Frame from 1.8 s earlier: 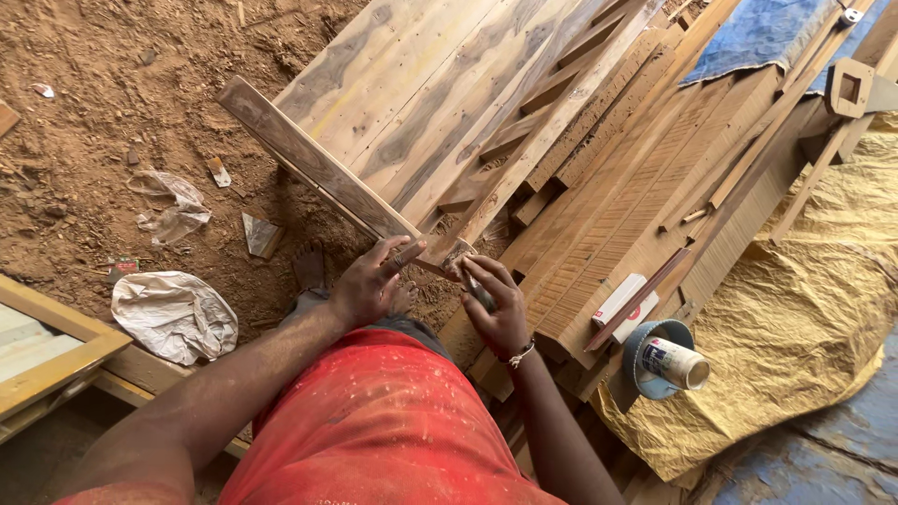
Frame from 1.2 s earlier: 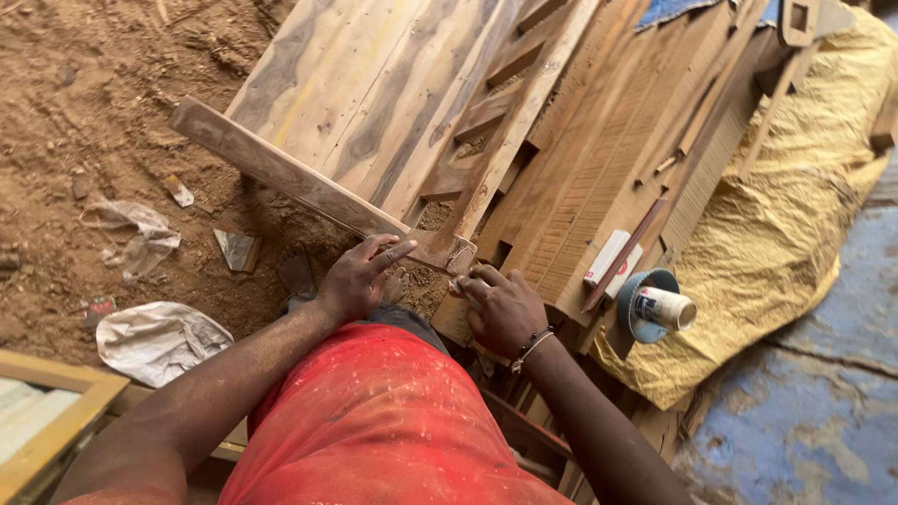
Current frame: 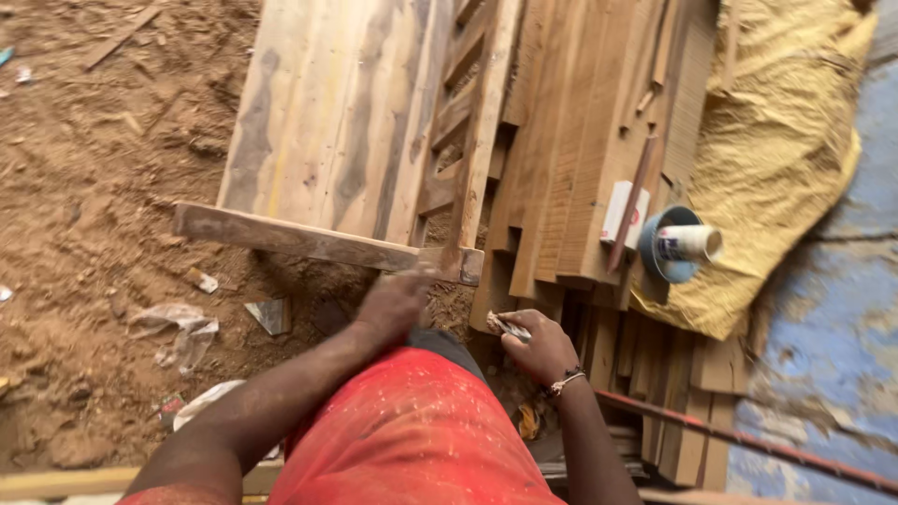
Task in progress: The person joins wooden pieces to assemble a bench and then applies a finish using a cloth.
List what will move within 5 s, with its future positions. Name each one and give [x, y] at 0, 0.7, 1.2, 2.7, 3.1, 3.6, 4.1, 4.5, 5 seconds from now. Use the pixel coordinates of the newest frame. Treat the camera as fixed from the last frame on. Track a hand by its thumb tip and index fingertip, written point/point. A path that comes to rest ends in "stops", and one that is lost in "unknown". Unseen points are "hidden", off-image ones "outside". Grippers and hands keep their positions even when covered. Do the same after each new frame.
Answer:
flat metal scraper blade with wood putty: [511, 328] [500, 293] [436, 283] [453, 283] [471, 284] [511, 327] [473, 376] [424, 398] [440, 414]
left hand: [412, 300]/[427, 266] [342, 345]/[336, 314] [293, 345]/[303, 316] [316, 381]/[314, 356] [310, 400]/[304, 380] [419, 365]/[414, 347] [464, 395]/[457, 406] [435, 396]/[432, 414] [447, 406]/[450, 427]
right hand: [505, 334]/[503, 314] [498, 291]/[497, 268] [440, 291]/[448, 274] [455, 264]/[437, 267] [473, 266]/[442, 263] [519, 305]/[471, 304] [487, 362]/[472, 349] [448, 436]/[446, 428] [456, 490]/[453, 487]

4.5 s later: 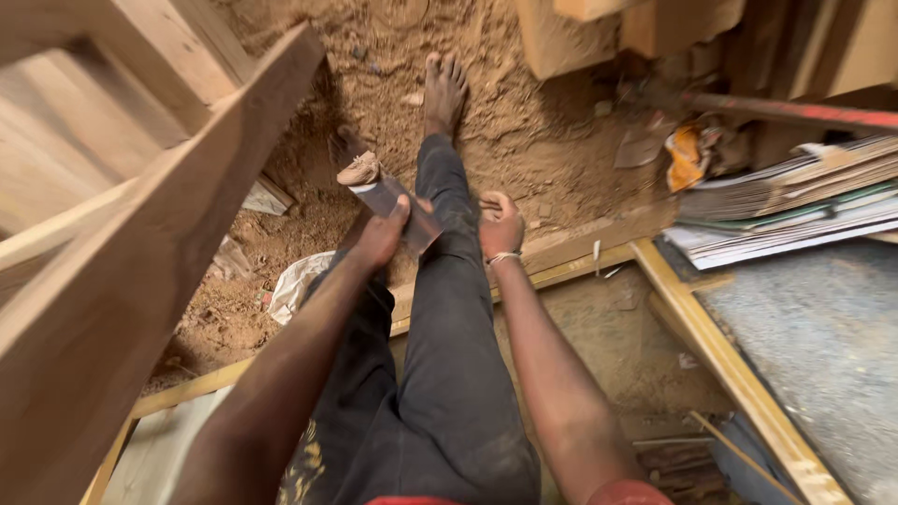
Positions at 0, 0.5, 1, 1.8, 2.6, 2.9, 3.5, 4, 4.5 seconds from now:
flat metal scraper blade with wood putty: [394, 206] [409, 239] [405, 300] [310, 249] [241, 203] [233, 300] [251, 127] [140, 326] [51, 278]
left hand: [406, 201]/[427, 215] [412, 226]/[442, 242] [425, 306]/[440, 315] [253, 385]/[264, 346] [243, 366]/[236, 339] [210, 339]/[202, 308] [267, 328]/[257, 303] [219, 291]/[221, 269] [224, 288]/[218, 264]
right hand: [482, 214]/[480, 201] [508, 281]/[502, 281] [518, 227]/[503, 210] [187, 229]/[170, 173] [122, 176]/[155, 188] [115, 306]/[131, 293] [146, 96]/[175, 124] outside [22, 291]/outside

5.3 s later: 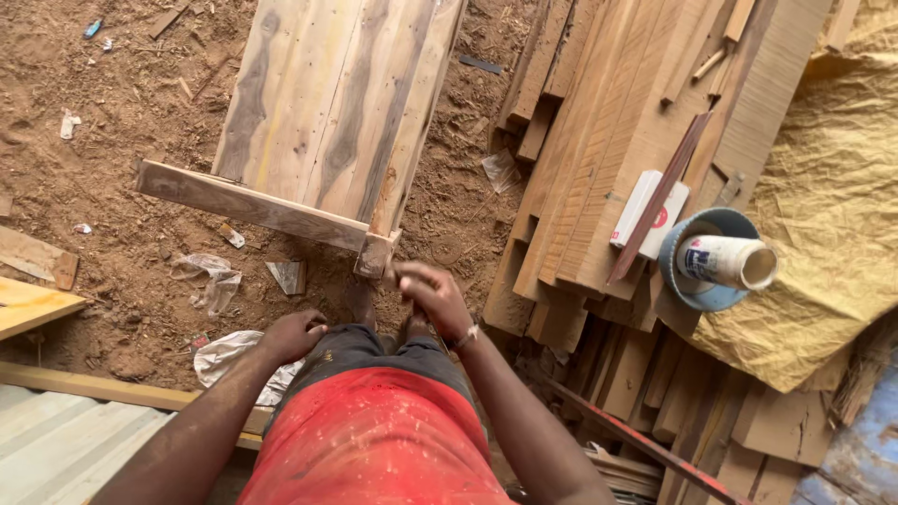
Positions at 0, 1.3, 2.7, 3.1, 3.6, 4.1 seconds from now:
flat metal scraper blade with wood putty: [414, 290] [463, 305] [474, 294] [508, 338] [499, 339] [441, 292]
left hand: [325, 330]/[322, 322] [320, 325]/[317, 312] [313, 328]/[310, 318] [363, 307]/[373, 288] [393, 335]/[409, 298] [351, 373]/[348, 342]
right hand: [406, 283]/[395, 272] [455, 284]/[442, 265] [457, 259]/[442, 262] [509, 304]/[489, 288] [504, 312]/[488, 295] [446, 268]/[441, 245]

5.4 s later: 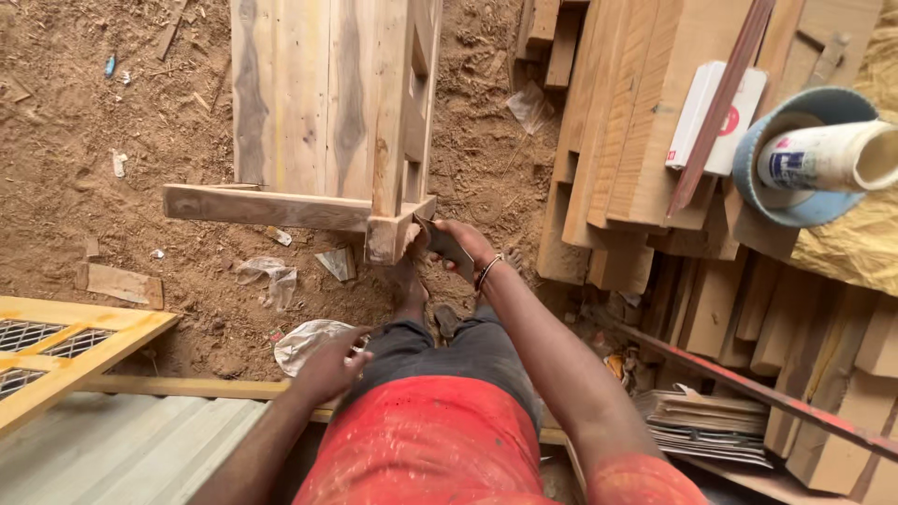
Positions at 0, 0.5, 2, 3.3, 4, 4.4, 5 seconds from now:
flat metal scraper blade with wood putty: [443, 244] [442, 249] [565, 301] [430, 272] [352, 183] [372, 174] [348, 198]
left hand: [366, 354]/[365, 326] [413, 332]/[411, 310] [394, 265]/[396, 257] [260, 201]/[272, 183] [287, 172]/[286, 158] [290, 205]/[291, 191] [276, 170]/[281, 158]
right hand: [439, 220]/[431, 231] [441, 246]/[422, 239] [557, 268]/[543, 268] [426, 234]/[413, 211] [355, 192]/[326, 173] [384, 207]/[369, 193] [352, 208]/[332, 191]

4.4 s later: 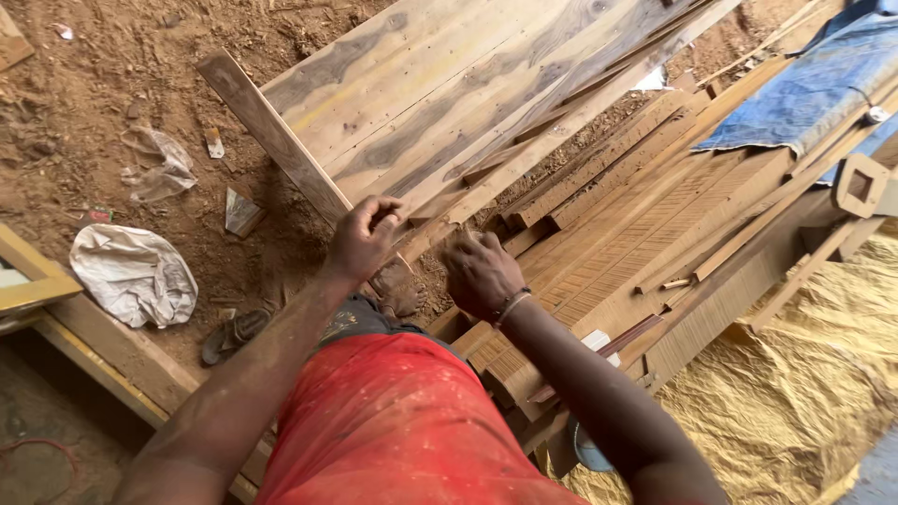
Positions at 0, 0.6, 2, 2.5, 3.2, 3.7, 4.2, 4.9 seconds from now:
flat metal scraper blade with wood putty: [457, 252] [453, 267] [491, 244] [535, 232] [463, 249] [468, 285] [494, 248] [528, 271]
left hand: [392, 217]/[398, 207] [416, 193]/[421, 187] [450, 220]/[452, 202] [435, 211]/[442, 199] [429, 203]/[436, 191] [422, 204]/[430, 194] [423, 211]/[429, 201] [433, 222]/[440, 208]
right hand: [446, 279]/[440, 258] [449, 274]/[445, 251] [495, 255]/[483, 241] [526, 237]/[521, 234] [457, 244]/[466, 249] [459, 298]/[462, 290] [488, 255]/[487, 246] [528, 266]/[518, 245]

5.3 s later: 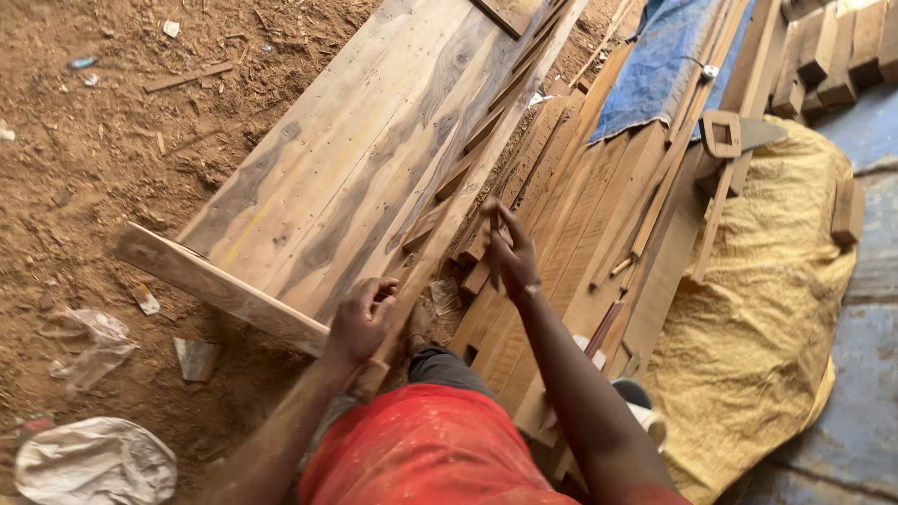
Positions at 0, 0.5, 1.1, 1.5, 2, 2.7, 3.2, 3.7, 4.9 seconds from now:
flat metal scraper blade with wood putty: [495, 245] [469, 254] [516, 220] [493, 192] [485, 207] [462, 271] [514, 290] [531, 299] [504, 300]
left hand: [392, 299]/[392, 282] [398, 300]/[398, 285] [416, 272]/[418, 254] [412, 264]/[414, 247] [407, 255]/[409, 239] [423, 254]/[428, 238] [465, 279]/[426, 246] [461, 273]/[421, 240] [371, 270]/[384, 251]
right hand: [492, 236]/[492, 208] [459, 263]/[467, 234] [506, 221]/[511, 210] [490, 190]/[489, 189] [479, 206]/[486, 210] [456, 262]/[467, 269] [509, 284]/[494, 277] [524, 294]/[508, 286] [498, 276]/[474, 269]

